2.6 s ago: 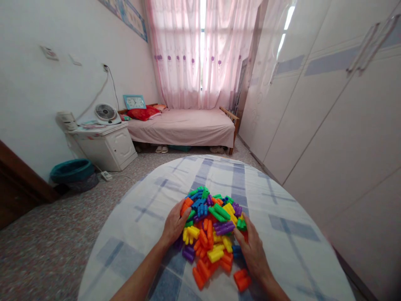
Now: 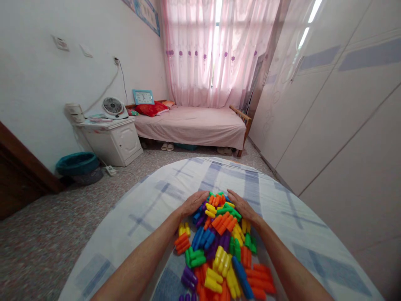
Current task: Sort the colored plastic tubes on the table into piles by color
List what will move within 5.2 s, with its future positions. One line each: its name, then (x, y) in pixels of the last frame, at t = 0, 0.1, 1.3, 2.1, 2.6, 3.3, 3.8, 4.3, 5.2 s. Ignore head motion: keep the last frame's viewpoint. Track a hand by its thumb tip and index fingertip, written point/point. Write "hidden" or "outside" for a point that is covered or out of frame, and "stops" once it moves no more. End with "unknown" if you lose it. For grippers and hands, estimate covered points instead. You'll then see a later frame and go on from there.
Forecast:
pile of colored plastic tubes: (218, 242) (216, 248) (215, 248) (216, 235) (216, 231) (216, 233) stops
right hand: (228, 195)/(224, 194) (223, 197)/(218, 196) outside/(229, 270) (218, 279)/(225, 249) (218, 273)/(226, 244) (218, 279)/(226, 249) (224, 284)/(226, 255) (217, 288)/(223, 259) (227, 280)/(227, 262)

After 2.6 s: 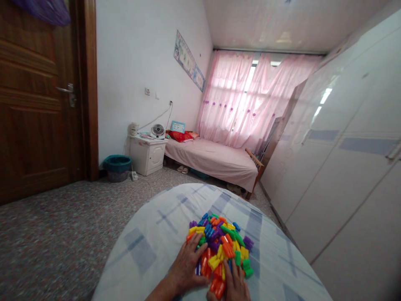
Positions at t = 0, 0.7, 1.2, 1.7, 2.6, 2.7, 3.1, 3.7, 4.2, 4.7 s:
left hand: (207, 286)/(208, 246) (208, 283)/(208, 246) (208, 278)/(208, 252) (209, 282)/(216, 267) (218, 280)/(215, 264) (217, 280)/(214, 263) (207, 268)/(208, 250) (197, 249)/(196, 234) (199, 249)/(199, 237) (193, 243)/(193, 234)
right hand: (214, 285)/(226, 258) (214, 286)/(225, 260) (220, 285)/(225, 264) (214, 288)/(222, 266) (222, 285)/(225, 272) (223, 286)/(224, 273) (228, 285)/(229, 272) (230, 287)/(240, 266) (215, 284)/(219, 255) (246, 260)/(251, 252)

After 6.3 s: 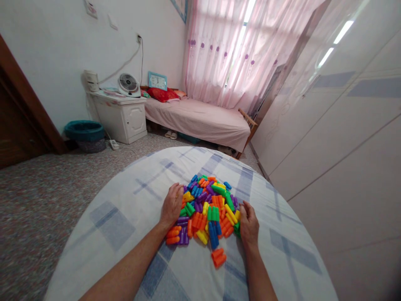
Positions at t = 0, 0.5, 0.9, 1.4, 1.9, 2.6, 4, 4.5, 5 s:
left hand: (182, 189)/(185, 186) (182, 189)/(186, 188) (182, 189)/(187, 188) (182, 189)/(187, 189) (182, 189)/(187, 190) (188, 192)/(189, 187) (181, 188)/(184, 188) (187, 192)/(187, 188) (189, 195)/(190, 190)
right hand: (242, 207)/(242, 202) (238, 207)/(234, 203) (235, 207)/(233, 202) (234, 208)/(235, 201) (231, 209)/(232, 200) (238, 206)/(234, 201) (254, 213)/(245, 208) (247, 218)/(241, 214) (245, 218)/(239, 214)

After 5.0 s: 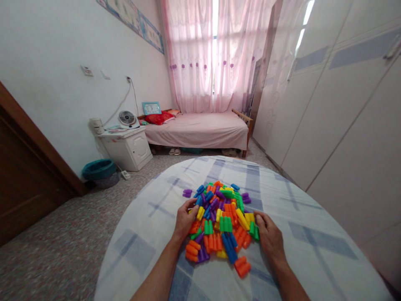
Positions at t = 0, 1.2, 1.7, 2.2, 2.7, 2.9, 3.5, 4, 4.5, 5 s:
yellow tube piece: (200, 213) (187, 216) (187, 216) (187, 216) (187, 216) (187, 216) (187, 216) (194, 205) (197, 210) (189, 208)
right hand: (258, 216)/(253, 214) (257, 216)/(251, 213) (252, 215)/(253, 205) (251, 215)/(251, 206) (252, 216)/(250, 207) stops

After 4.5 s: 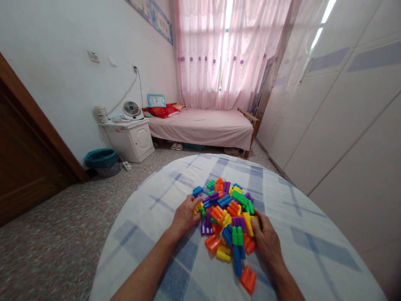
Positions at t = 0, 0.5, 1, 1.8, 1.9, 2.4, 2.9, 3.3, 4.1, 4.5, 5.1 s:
yellow tube piece: (198, 207) (190, 204) (223, 186) (237, 192) stops
blue tube piece: (197, 191) (197, 191) (197, 191) (199, 195) (199, 195) (181, 192) (179, 189) (176, 192) stops
left hand: (199, 213)/(203, 199) (197, 206)/(191, 197) (229, 193)/(224, 179) (199, 199)/(198, 196) (197, 198)/(196, 195) (176, 192)/(178, 189) (185, 195)/(187, 190) (208, 212)/(209, 205) (197, 197)/(198, 200) (194, 193)/(195, 200) (198, 193)/(198, 199)

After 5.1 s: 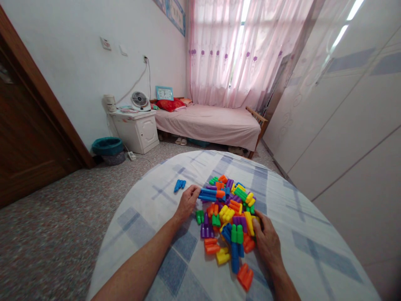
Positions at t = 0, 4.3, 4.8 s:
joined blue and orange tube piece: (211, 195) (248, 216) (248, 216)
blue tube piece: hidden (209, 181) (183, 184)
left hand: (201, 188)/(201, 194) (207, 185)/(208, 182) (182, 184)/(185, 180)

